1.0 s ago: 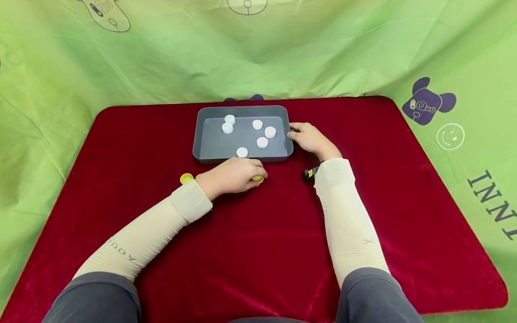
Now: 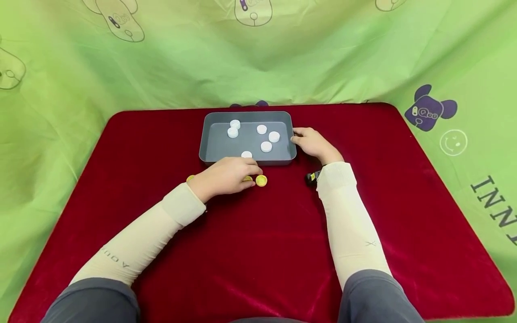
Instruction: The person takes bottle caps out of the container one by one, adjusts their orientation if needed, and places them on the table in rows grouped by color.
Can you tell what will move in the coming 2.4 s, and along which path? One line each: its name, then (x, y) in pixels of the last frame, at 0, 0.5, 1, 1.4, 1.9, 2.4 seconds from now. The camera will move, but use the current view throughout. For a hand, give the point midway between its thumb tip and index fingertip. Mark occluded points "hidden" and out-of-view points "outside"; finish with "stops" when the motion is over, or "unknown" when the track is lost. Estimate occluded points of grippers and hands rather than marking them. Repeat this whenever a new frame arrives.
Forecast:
left hand: (261, 180) (224, 171) (204, 153) (203, 144) stops

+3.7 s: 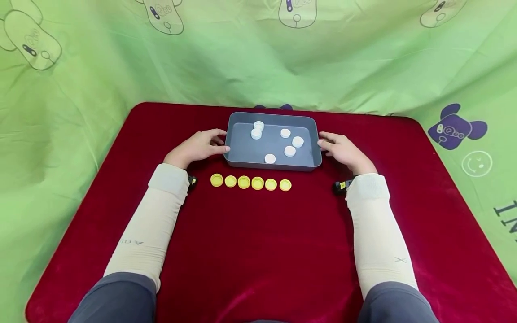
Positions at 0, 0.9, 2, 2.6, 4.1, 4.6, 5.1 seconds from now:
right hand: (324, 136) (302, 105) (267, 119) (260, 123) (264, 122) (268, 127) (270, 130)

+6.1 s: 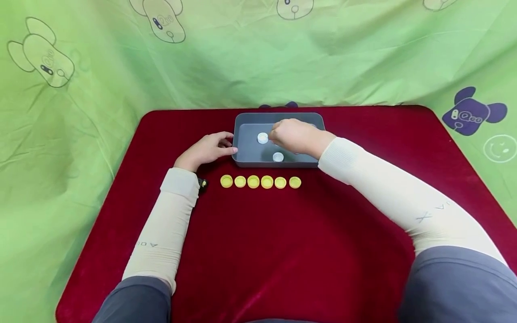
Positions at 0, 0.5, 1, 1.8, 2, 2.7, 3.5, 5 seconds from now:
right hand: (278, 144) (276, 151) (258, 166) (240, 189) (234, 196) (226, 202) (224, 207) (237, 195)

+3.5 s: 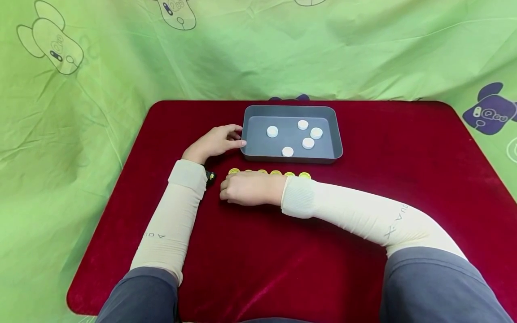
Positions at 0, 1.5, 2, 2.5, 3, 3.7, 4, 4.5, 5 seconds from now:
right hand: (232, 202) (246, 190) (261, 173) (264, 159) (269, 147) (276, 131) stops

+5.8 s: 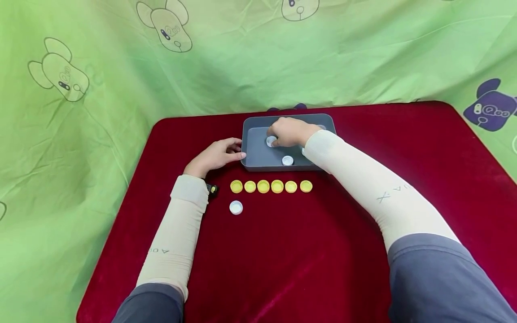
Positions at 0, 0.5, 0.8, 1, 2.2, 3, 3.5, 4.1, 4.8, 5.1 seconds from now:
white bottle cap: (271, 142) (274, 141) (274, 138) (276, 136) (277, 146) (270, 162) (263, 173) (258, 185) (255, 198) (254, 201)
right hand: (274, 142) (276, 140) (278, 138) (279, 136) (280, 148) (272, 163) (266, 174) (260, 188) (258, 200) (257, 204)

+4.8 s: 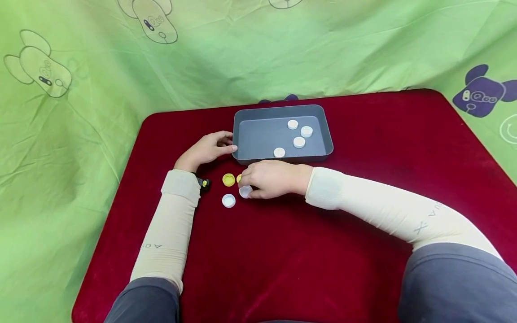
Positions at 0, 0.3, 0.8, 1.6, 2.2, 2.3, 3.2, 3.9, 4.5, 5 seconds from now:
right hand: (249, 193) (248, 197) (246, 201) (246, 203) (246, 203) (246, 203) (251, 198) (261, 185) (268, 166) (273, 157)

